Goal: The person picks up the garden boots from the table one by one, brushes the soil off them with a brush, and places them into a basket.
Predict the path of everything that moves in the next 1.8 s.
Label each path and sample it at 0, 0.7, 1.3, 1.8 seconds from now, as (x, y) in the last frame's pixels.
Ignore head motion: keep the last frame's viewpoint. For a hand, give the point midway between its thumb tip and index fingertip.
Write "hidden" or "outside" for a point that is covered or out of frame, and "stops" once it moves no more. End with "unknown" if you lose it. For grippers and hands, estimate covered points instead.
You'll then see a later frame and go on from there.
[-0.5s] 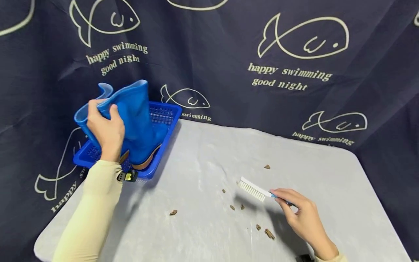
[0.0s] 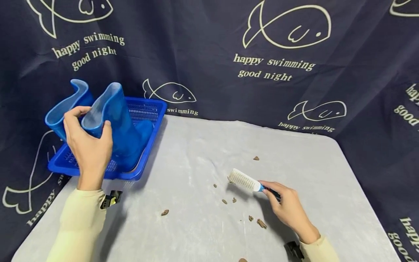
white brush with blue handle: (254, 185) (270, 180) (288, 173) (296, 172)
left hand: (101, 112) (161, 129) (200, 145) (201, 148)
right hand: (266, 187) (280, 191) (297, 183) (301, 189)

